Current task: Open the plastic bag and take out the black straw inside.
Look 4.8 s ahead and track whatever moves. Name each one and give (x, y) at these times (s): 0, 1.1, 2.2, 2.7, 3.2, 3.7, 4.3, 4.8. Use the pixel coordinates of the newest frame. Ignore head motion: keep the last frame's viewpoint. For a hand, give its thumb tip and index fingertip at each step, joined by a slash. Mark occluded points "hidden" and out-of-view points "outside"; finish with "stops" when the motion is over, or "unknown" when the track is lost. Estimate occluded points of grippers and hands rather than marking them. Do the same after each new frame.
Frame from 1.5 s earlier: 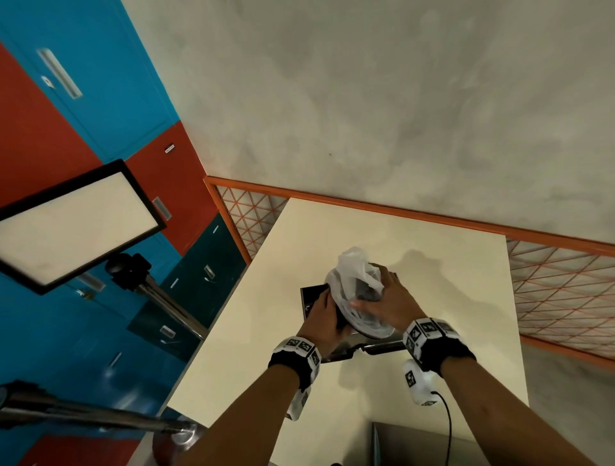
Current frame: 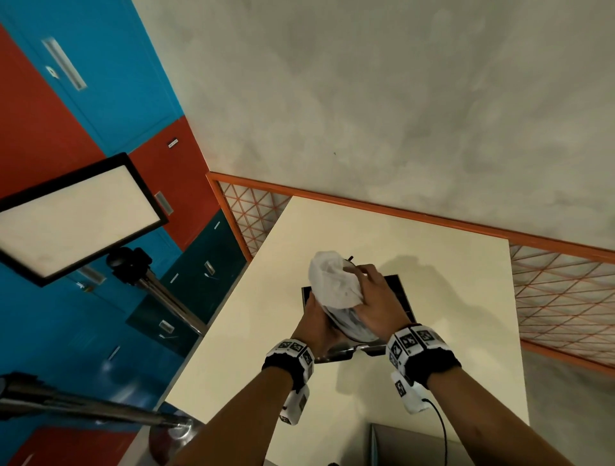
translucent plastic zip bag: (336, 288) (369, 266) (388, 261) (383, 264) (341, 268) (371, 251) (340, 271) (255, 359)
bundle of black straws: (344, 318) (350, 304) (358, 302) (360, 307) (344, 314) (356, 308) (384, 296) (384, 296)
left hand: (337, 288)/(351, 289) (356, 329)/(328, 280) (356, 330)/(328, 281) (354, 333)/(344, 297) (354, 329)/(342, 291) (355, 331)/(335, 285) (316, 287)/(311, 271) (221, 365)/(215, 356)
right hand: (357, 305)/(343, 273) (383, 262)/(380, 266) (404, 257)/(398, 261) (404, 262)/(398, 264) (363, 266)/(354, 270) (394, 247)/(385, 254) (355, 252)/(347, 272) (243, 363)/(266, 342)

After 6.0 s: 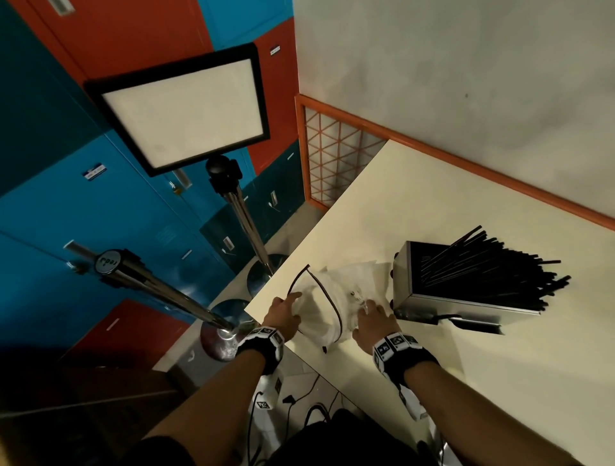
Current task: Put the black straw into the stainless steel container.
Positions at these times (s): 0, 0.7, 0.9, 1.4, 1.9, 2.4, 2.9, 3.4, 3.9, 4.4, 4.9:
translucent plastic zip bag: (334, 303) (345, 296) (328, 290) stops
bundle of black straws: (490, 274) (490, 274) (490, 274) (471, 269) (469, 273) (473, 272) (473, 273) (467, 269) (465, 263) (462, 263) (468, 269)
left hand: (297, 316)/(299, 292) (323, 284)/(326, 271) (389, 282)/(389, 256) (481, 306)/(456, 249) (483, 309)/(464, 247) (485, 308)/(462, 248) (486, 308)/(467, 250) (483, 307)/(472, 249) (485, 302)/(465, 237) (477, 298)/(460, 239) (469, 289)/(464, 244)
right hand: (356, 328)/(363, 311) (370, 325)/(370, 315) (414, 320)/(408, 321) (570, 254)/(576, 236) (545, 260)/(558, 251) (538, 275)/(542, 275) (519, 284)/(543, 304) (501, 273)/(501, 276) (502, 266)/(498, 274) (516, 254)/(507, 264) (496, 305)/(495, 301)

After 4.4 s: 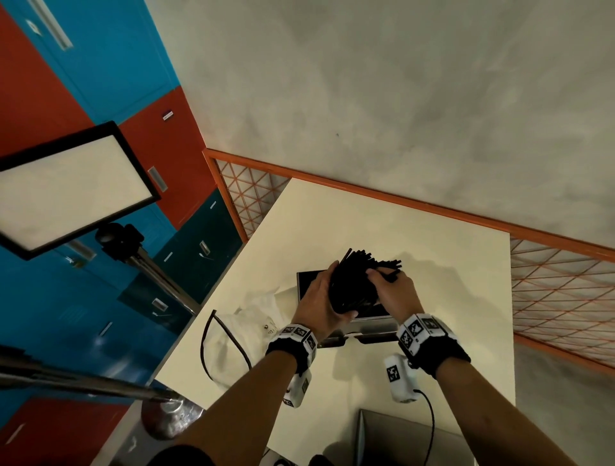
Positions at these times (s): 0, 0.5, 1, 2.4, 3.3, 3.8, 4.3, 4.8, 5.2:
bundle of black straws: (357, 281) (365, 284) (367, 284) (376, 280) (367, 285) (370, 287) (364, 288) (362, 289) (352, 286)
left hand: (356, 313)/(334, 262) (349, 306)/(339, 266) (347, 310)/(338, 269) (354, 306)/(348, 270) (351, 310)/(346, 271) (342, 306)/(344, 269) (355, 314)/(340, 271) (352, 320)/(329, 268) (358, 320)/(327, 267)
right hand: (369, 269)/(365, 279) (368, 317)/(370, 313) (363, 312)/(369, 297) (374, 281)/(372, 286) (377, 261)/(379, 274) (393, 257)/(397, 268) (395, 267)/(393, 265) (399, 261)/(404, 252) (355, 270)/(363, 255)

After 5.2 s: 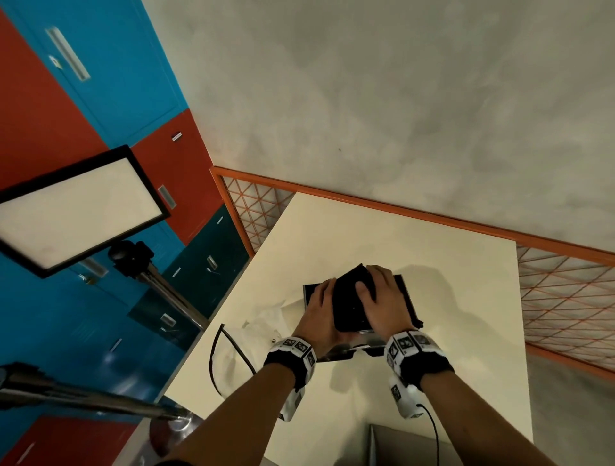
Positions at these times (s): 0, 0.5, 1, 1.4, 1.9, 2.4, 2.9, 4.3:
bundle of black straws: (357, 298) (364, 302) (365, 303) (367, 303) (369, 302) (366, 302) (362, 305) (367, 302)
left hand: (365, 332)/(333, 279) (358, 336)/(338, 283) (349, 329)/(342, 283) (343, 323)/(350, 285) (345, 327)/(341, 285) (360, 337)/(338, 282) (363, 338)/(335, 280) (365, 335)/(347, 275)
right hand: (361, 282)/(368, 267) (388, 265)/(385, 266) (385, 276)/(390, 268) (383, 280)/(388, 269) (401, 274)/(400, 268) (385, 277)/(393, 275) (367, 276)/(368, 289) (377, 295)/(390, 295)

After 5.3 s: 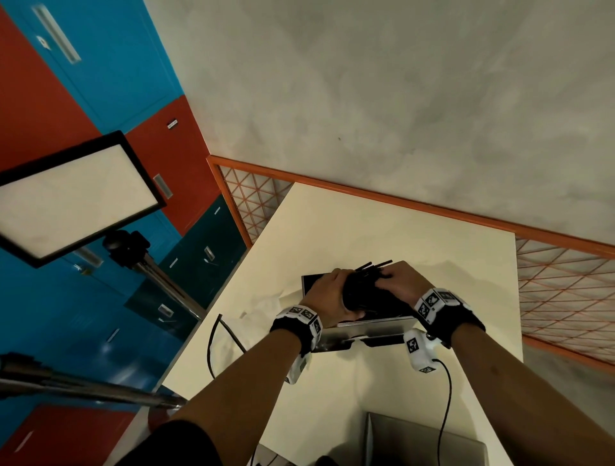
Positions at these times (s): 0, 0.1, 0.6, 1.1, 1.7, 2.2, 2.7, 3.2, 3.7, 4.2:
left hand: (363, 315)/(352, 275) (363, 313)/(353, 276) (365, 310)/(355, 277) (367, 312)/(356, 274) (362, 324)/(345, 274) (368, 325)/(348, 275) (367, 327)/(345, 273) (366, 326)/(345, 273) (364, 326)/(342, 270) (360, 312)/(347, 268)
right hand: (375, 283)/(385, 292) (377, 279)/(384, 290) (396, 268)/(389, 274) (395, 261)/(390, 256) (405, 325)/(405, 307) (408, 310)/(407, 313) (398, 301)/(396, 304) (392, 312)/(389, 314) (397, 304)/(390, 302) (377, 290)/(370, 294)

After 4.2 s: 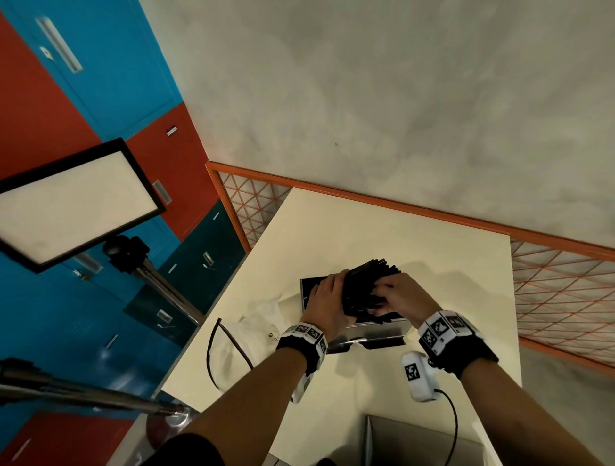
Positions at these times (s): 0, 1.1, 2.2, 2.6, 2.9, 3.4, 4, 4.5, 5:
left hand: (357, 314)/(344, 271) (354, 317)/(344, 274) (358, 311)/(346, 276) (359, 312)/(349, 278) (362, 316)/(349, 278) (364, 306)/(350, 274) (366, 316)/(350, 277) (362, 307)/(360, 273) (347, 312)/(362, 271)
right hand: (374, 292)/(367, 296) (404, 271)/(403, 265) (377, 308)/(389, 299) (392, 309)/(390, 306) (396, 300)/(392, 309) (377, 281)/(374, 283) (390, 278)/(388, 282) (380, 280)/(378, 283) (415, 256)/(413, 251)

